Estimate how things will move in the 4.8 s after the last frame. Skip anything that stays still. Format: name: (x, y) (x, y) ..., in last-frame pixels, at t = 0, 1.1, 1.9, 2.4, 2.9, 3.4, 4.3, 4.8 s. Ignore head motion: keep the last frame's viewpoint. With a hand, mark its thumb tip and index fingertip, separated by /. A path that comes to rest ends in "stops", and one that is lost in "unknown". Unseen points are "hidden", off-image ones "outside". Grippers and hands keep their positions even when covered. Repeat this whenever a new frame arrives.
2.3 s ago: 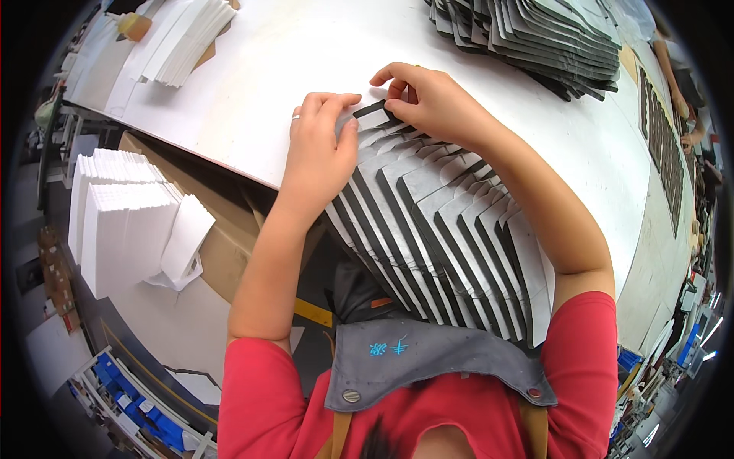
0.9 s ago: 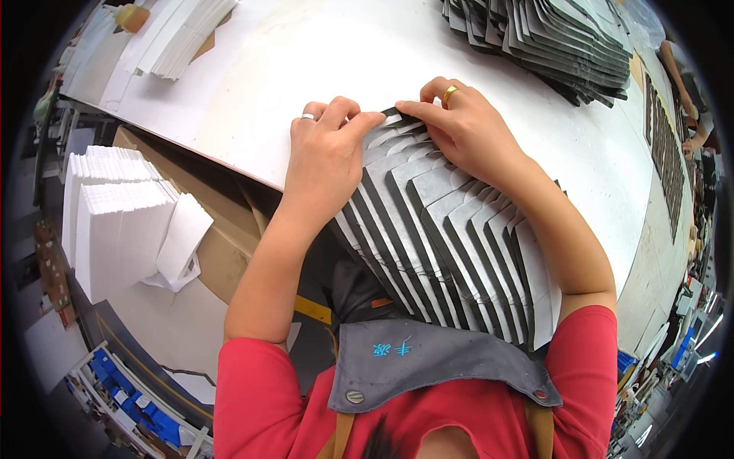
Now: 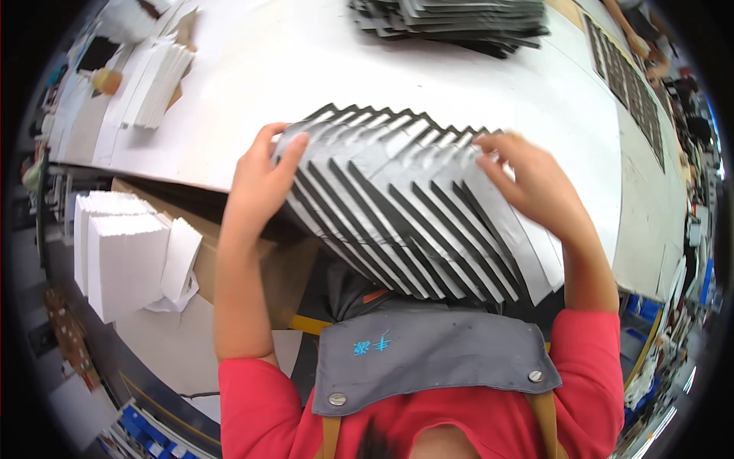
fanned stack of grey and black fabric panels: (407, 204) (565, 217) (553, 197) (559, 190) stops
left hand: (298, 140)/(288, 133) (529, 195)/(534, 186) (519, 122)/(522, 104) (519, 125)/(529, 111) (520, 123)/(524, 106) stops
right hand: (482, 161)/(482, 150) (558, 210)/(543, 212) (543, 123)/(536, 112) (545, 134)/(538, 122) (541, 130)/(533, 112) (542, 129)/(529, 111) (552, 128)/(549, 117) (538, 127)/(537, 120)

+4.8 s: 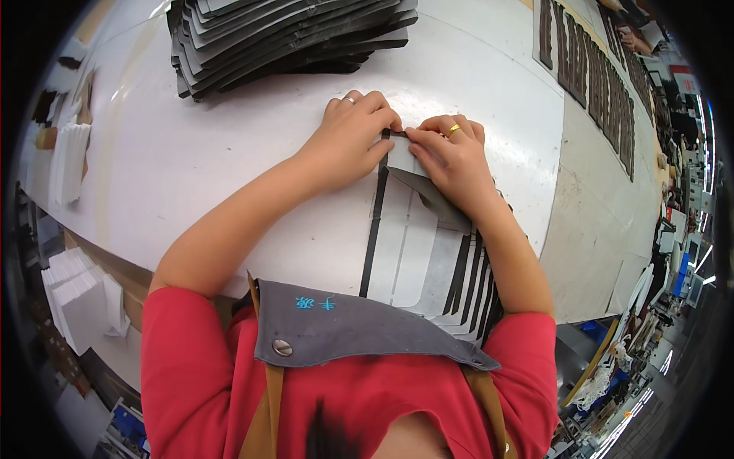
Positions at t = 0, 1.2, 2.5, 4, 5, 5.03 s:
left hand: (385, 143)/(393, 129) (368, 149)/(376, 136) (403, 157)/(412, 136) (384, 166)/(393, 153) (409, 176)/(420, 145) (410, 176)/(421, 145)
right hand: (415, 149)/(414, 140) (411, 154)/(398, 144) (431, 163)/(428, 143) (425, 169)/(412, 157) (440, 171)/(439, 156) (442, 168)/(441, 153)

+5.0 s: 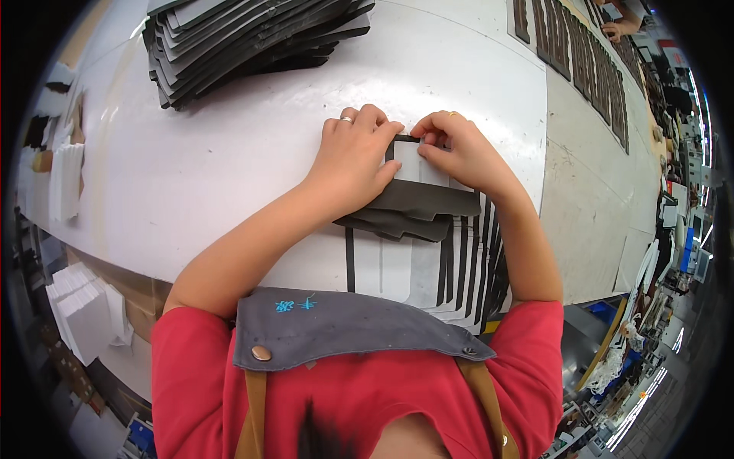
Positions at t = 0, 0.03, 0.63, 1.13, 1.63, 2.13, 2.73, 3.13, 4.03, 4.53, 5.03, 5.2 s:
left hand: (389, 161)/(397, 129) (390, 161)/(398, 129) (392, 162)/(402, 136) (390, 160)/(394, 141) (380, 167)/(388, 148) (375, 166)/(381, 149) (426, 183)/(411, 185) (411, 174)/(417, 146) (409, 172)/(411, 152) (408, 177)/(411, 156) (406, 179)/(401, 153) (404, 184)/(398, 157)
right hand: (421, 153)/(420, 139) (422, 151)/(420, 136) (428, 149)/(421, 139) (420, 159)/(411, 144) (420, 160)/(406, 143) (418, 164)/(399, 151) (442, 196)/(451, 188) (440, 161)/(438, 149) (442, 162)/(431, 153) (442, 171)/(429, 162) (437, 170)/(423, 159) (437, 172)/(420, 159)

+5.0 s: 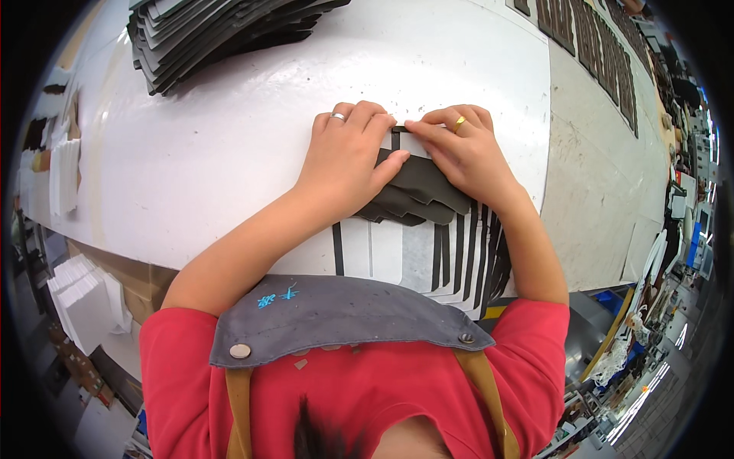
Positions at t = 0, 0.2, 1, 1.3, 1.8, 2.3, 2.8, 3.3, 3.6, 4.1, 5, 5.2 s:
left hand: (397, 154)/(391, 126) (396, 159)/(388, 131) (392, 163)/(384, 136) (400, 157)/(405, 125) (422, 165)/(427, 144) (412, 163)/(415, 139) (411, 167)/(411, 140) (407, 171)/(406, 145) (402, 172)/(401, 149) (400, 171)/(400, 148) (429, 164)/(431, 139) (428, 169)/(432, 145)
right hand: (431, 144)/(415, 132) (432, 146)/(413, 132) (427, 144)/(414, 137) (444, 139)/(449, 136) (448, 145)/(443, 133) (449, 151)/(438, 143) (446, 160)/(434, 147) (444, 162)/(426, 145) (443, 158)/(424, 142) (449, 153)/(445, 145) (462, 160)/(453, 148) (465, 164)/(452, 155)

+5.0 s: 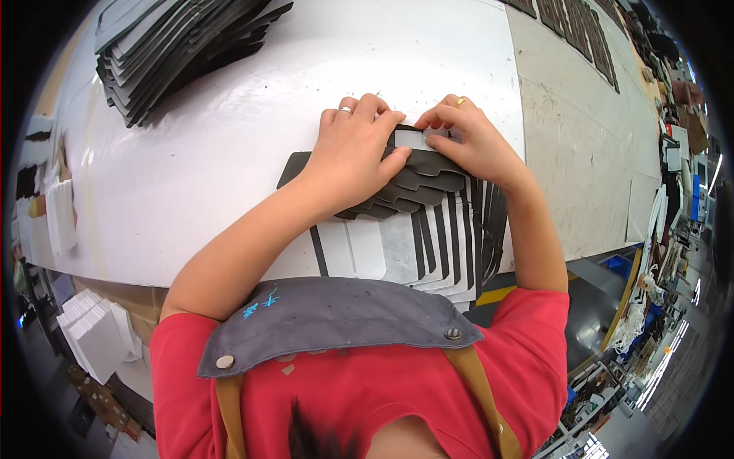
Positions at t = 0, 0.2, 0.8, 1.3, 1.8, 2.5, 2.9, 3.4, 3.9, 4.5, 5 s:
left hand: (399, 148)/(397, 122) (399, 152)/(399, 129) (394, 156)/(386, 135) (387, 159)/(383, 140) (388, 156)/(393, 131) (416, 159)/(413, 155) (422, 158)/(412, 134) (414, 160)/(411, 126) (414, 160)/(405, 128) (397, 135)/(393, 132) (403, 140)/(408, 134)
right hand: (433, 138)/(422, 129) (436, 142)/(422, 135) (433, 148)/(412, 133) (433, 145)/(407, 132) (442, 135)/(443, 131) (466, 147)/(466, 146) (443, 140)/(440, 132) (443, 137)/(445, 136) (439, 140)/(438, 135) (432, 146)/(430, 131) (440, 150)/(433, 139)

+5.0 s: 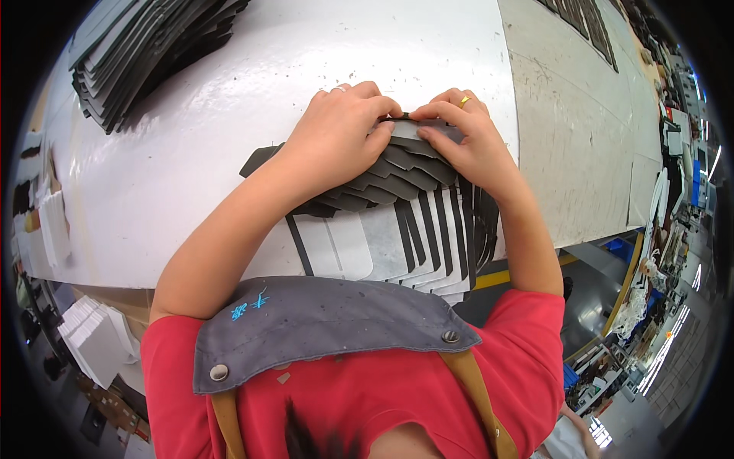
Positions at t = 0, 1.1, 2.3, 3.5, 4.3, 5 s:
left hand: (383, 122)/(389, 116) (369, 135)/(375, 121) (374, 151)/(374, 130) (403, 140)/(403, 111) (396, 146)/(389, 129) (387, 150)/(388, 130)
right hand: (425, 131)/(417, 119) (433, 141)/(404, 125) (429, 137)/(421, 128) (436, 137)/(423, 124) (442, 143)/(413, 124) (435, 145)/(406, 128)

